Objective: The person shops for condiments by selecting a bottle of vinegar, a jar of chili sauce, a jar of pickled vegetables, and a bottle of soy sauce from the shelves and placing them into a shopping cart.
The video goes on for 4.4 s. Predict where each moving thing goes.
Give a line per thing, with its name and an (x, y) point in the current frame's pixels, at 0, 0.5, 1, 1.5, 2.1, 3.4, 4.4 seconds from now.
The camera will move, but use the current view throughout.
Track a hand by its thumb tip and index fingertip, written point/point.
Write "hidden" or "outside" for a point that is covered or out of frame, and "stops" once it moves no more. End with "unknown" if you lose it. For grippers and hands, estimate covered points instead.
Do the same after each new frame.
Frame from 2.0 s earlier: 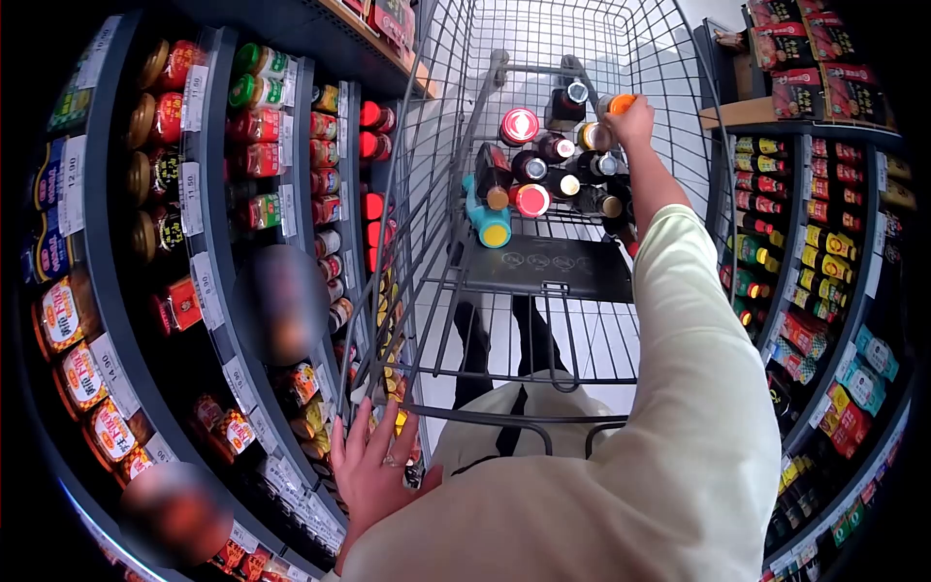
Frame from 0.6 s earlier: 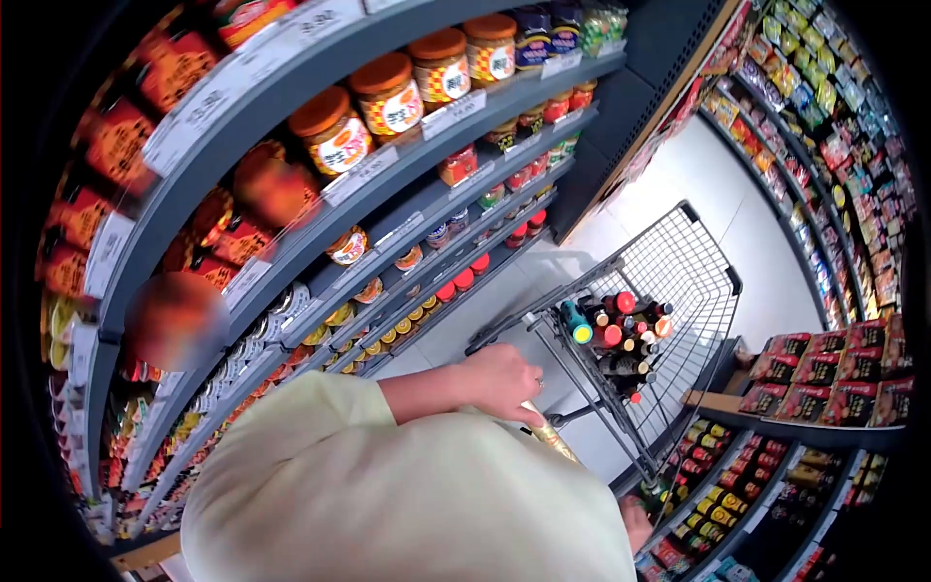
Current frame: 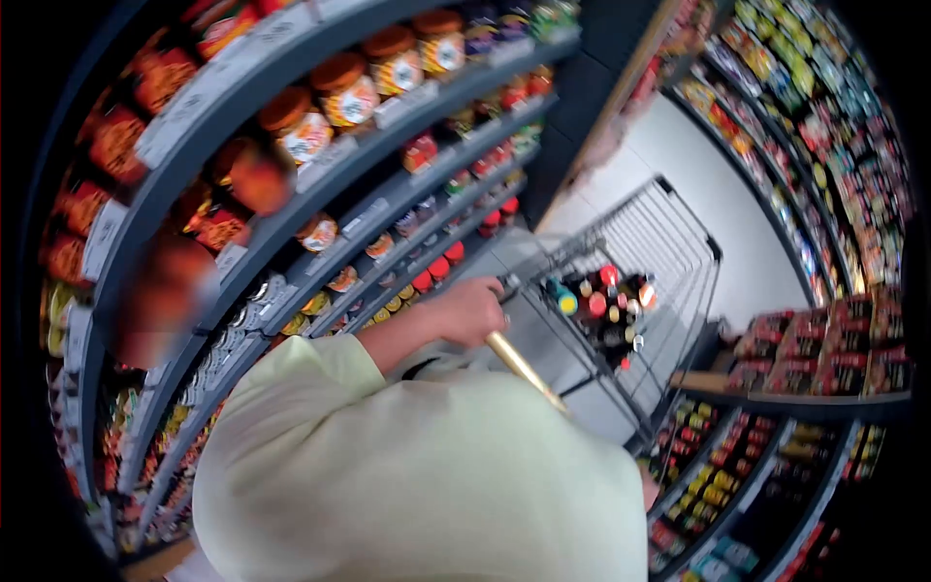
wire shopping cart: (618, 298) (642, 287) (653, 268) (648, 274) stops
orange-lidded pickle jar: (441, 44) (441, 44) (441, 44) (441, 44) (443, 60) (689, 224) (635, 227)
left hand: (481, 334)/(489, 332) (545, 288)/(553, 290) (559, 265)/(562, 265) (526, 172)/(516, 120) (475, 92)/(421, 63) (606, 279)/(628, 252) (603, 272)/(621, 248)
right hand: (622, 473)/(628, 468) (653, 436)/(663, 433) (663, 416)/(672, 409) (634, 201)/(637, 183) (423, 49)/(423, 36) (685, 229)/(702, 232) (629, 235)/(642, 221)

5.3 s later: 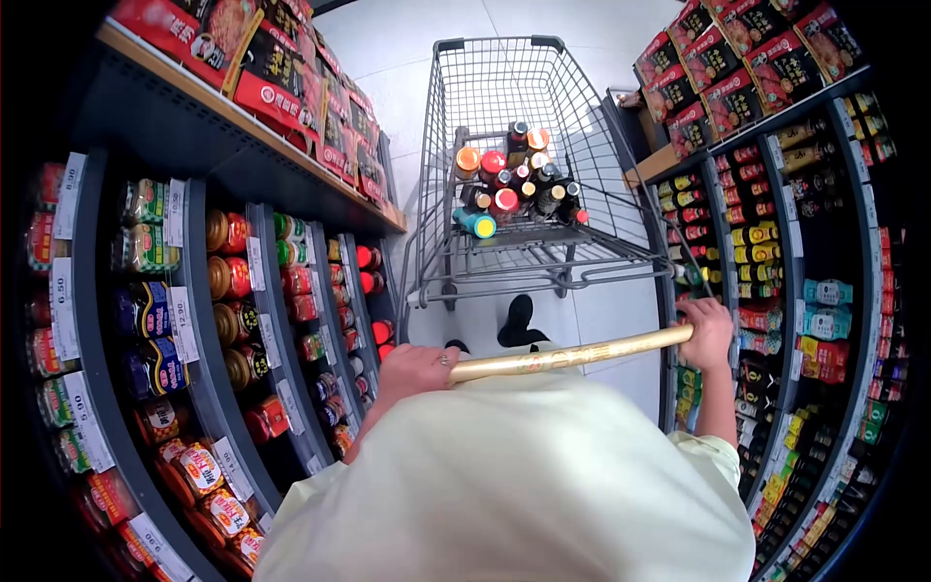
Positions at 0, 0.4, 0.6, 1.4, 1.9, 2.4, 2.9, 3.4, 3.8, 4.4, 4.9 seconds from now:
wire shopping cart: (521, 189) (530, 141) (534, 103) (523, 9) outside outside outside outside outside outside outside
left hand: (450, 373)/(453, 359) (440, 301)/(447, 289) (453, 230)/(449, 222) (462, 55)/(464, 50) outside outside outside outside outside outside outside
right hand: (677, 324)/(683, 310) (683, 279)/(680, 262) (686, 217)/(686, 215) (660, 83)/(663, 81) (644, 20)/(647, 19) outside outside outside outside outside outside

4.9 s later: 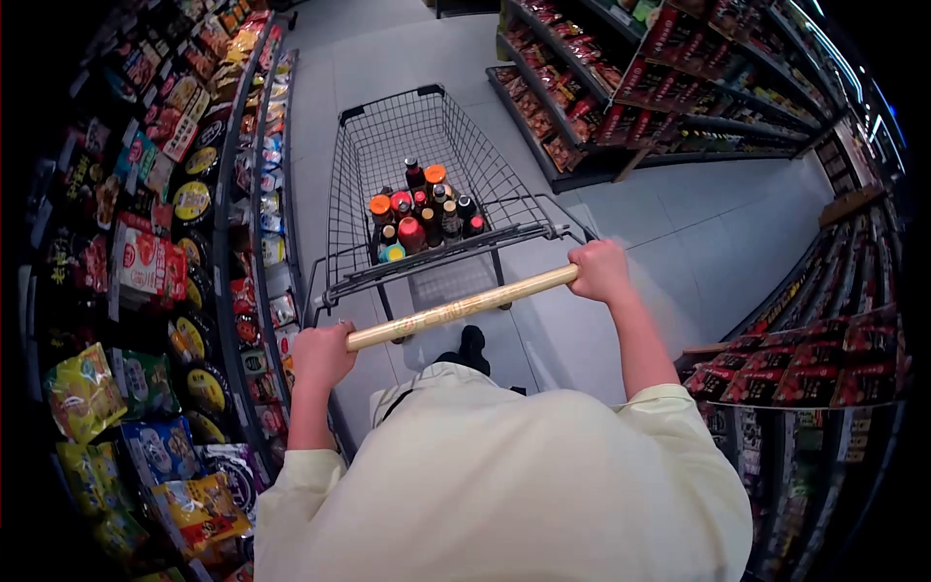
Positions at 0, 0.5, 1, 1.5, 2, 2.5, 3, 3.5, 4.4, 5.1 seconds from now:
wire shopping cart: (417, 201) (438, 227) (475, 254) (561, 251) (652, 243) (702, 209) (734, 186) (757, 177) (772, 148) (788, 144)
left hand: (350, 344)/(350, 337) (324, 368)/(332, 362) (327, 346)/(334, 343) (392, 283)/(400, 282) (510, 246)/(519, 247) (616, 212)/(625, 211) (669, 170)/(673, 172) (703, 156)/(707, 155) (741, 131)/(743, 130) (762, 123)/(763, 123)
right hand: (575, 271)/(580, 268) (566, 387)/(570, 383) (544, 452)/(548, 451) (559, 453)/(564, 455) (641, 417)/(646, 419) (717, 357)/(721, 359) (750, 301)/(753, 303) (769, 268)/(774, 270) (789, 219)/(791, 221) (799, 197)/(800, 199)

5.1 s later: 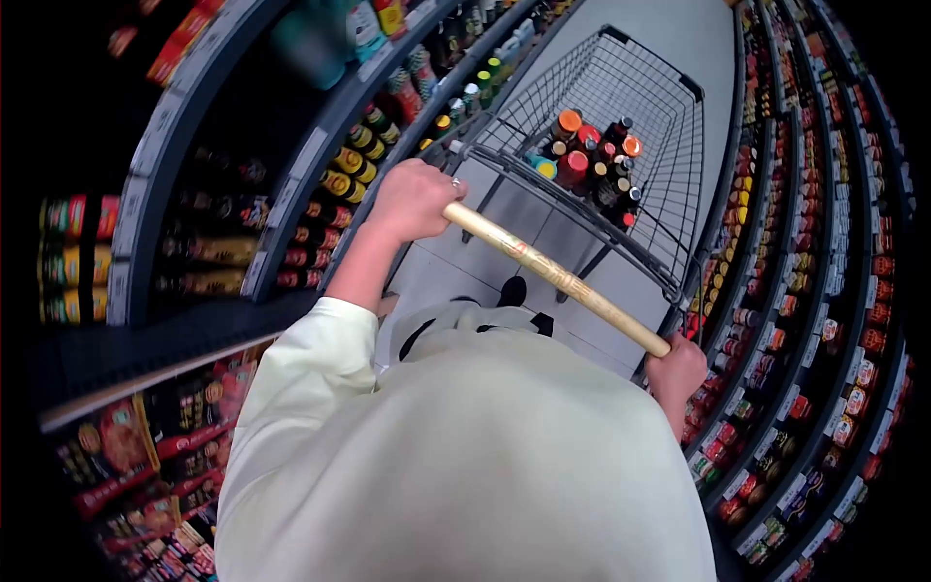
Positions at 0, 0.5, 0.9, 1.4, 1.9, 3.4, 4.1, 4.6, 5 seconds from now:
wire shopping cart: (596, 153) (605, 103) (591, 70) (609, 75) (625, 85) (622, 93) (616, 94) (603, 96) (601, 91)
left hand: (447, 208)/(452, 205) (474, 123)/(478, 115) (484, 96)/(486, 89) (482, 84)/(494, 75) (483, 97)/(485, 92) (476, 95)/(487, 90) (477, 96)/(487, 90) (470, 104)/(483, 100) (468, 112)/(475, 104)
right hand: (659, 349)/(665, 349) (681, 300)/(684, 291) (677, 267)/(686, 260) (668, 248)/(677, 256) (664, 266)/(675, 272) (656, 263)/(665, 264) (653, 266)/(663, 249) (652, 275)/(663, 260) (672, 165)/(672, 173)

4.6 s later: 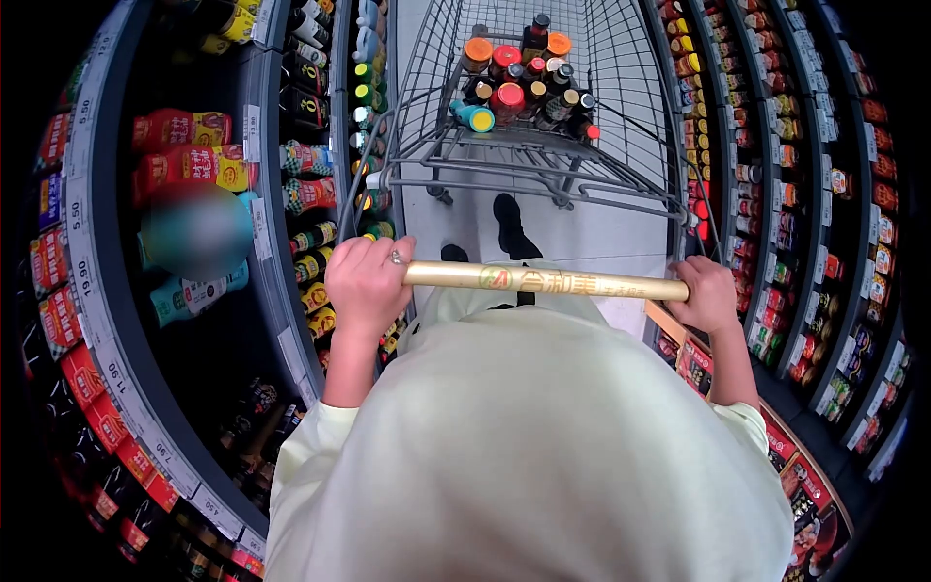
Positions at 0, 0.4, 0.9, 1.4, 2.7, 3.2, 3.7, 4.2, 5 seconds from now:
wire shopping cart: (531, 109) (528, 112) (531, 86) stops
dark bottle with gold cap: (534, 97) (534, 97) (536, 90) (532, 90) (308, 418) (255, 443) (269, 439) (271, 425) hidden
left hand: (399, 258)/(409, 247) (404, 268)/(405, 257) (508, 137)/(503, 94) (511, 133)/(499, 100) (361, 415)/(292, 395) (316, 402)/(287, 424) (316, 397)/(298, 414) (315, 386)/(295, 403) (359, 345)/(350, 334)
right hand: (671, 297)/(676, 275) (667, 204)/(665, 195) (546, 99)/(542, 92) (539, 103)/(538, 93) (304, 441)/(265, 415) (259, 454)/(239, 446) (269, 452)/(247, 444) (260, 442)/(246, 428) (473, 252)/(464, 222)

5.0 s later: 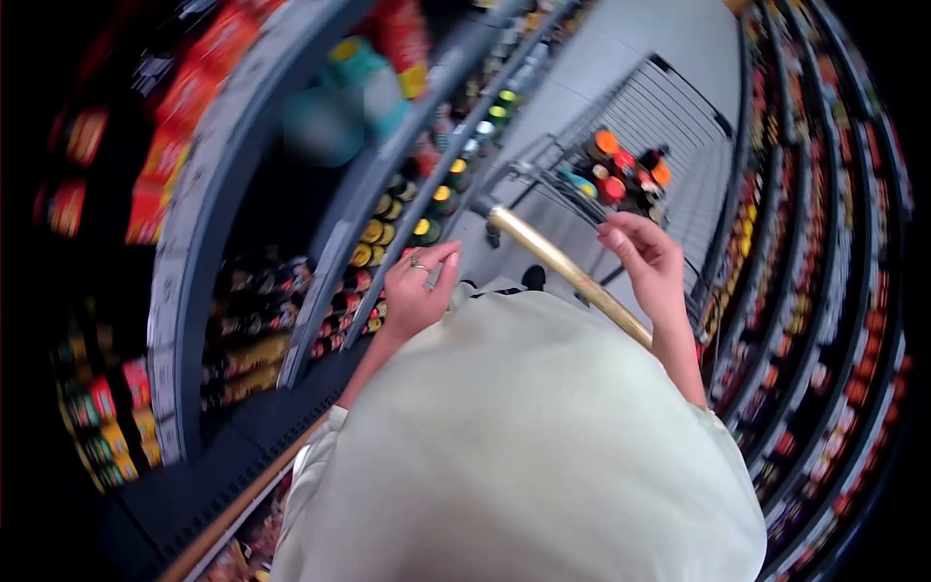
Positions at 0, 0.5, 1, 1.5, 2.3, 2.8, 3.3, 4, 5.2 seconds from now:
teal bottle with yellow cap: (579, 185) (579, 185) (579, 185) (579, 185) (578, 182) (594, 168) (630, 160) (559, 196) (335, 129)
left hand: (453, 260)/(454, 246) (586, 210)/(586, 176) (580, 210)/(583, 167) (581, 206)/(583, 166) (584, 206)/(585, 168) (589, 201)/(586, 166) (593, 202)/(591, 165) (541, 257)/(564, 142) (358, 141)/(331, 140)
right hand: (606, 237)/(603, 220) (668, 228)/(668, 215) (593, 182)/(591, 169) (609, 173)/(597, 166) (581, 183)/(577, 179) (603, 184)/(593, 160) (642, 169)/(645, 142) (649, 216)/(592, 124) (324, 132)/(322, 101)

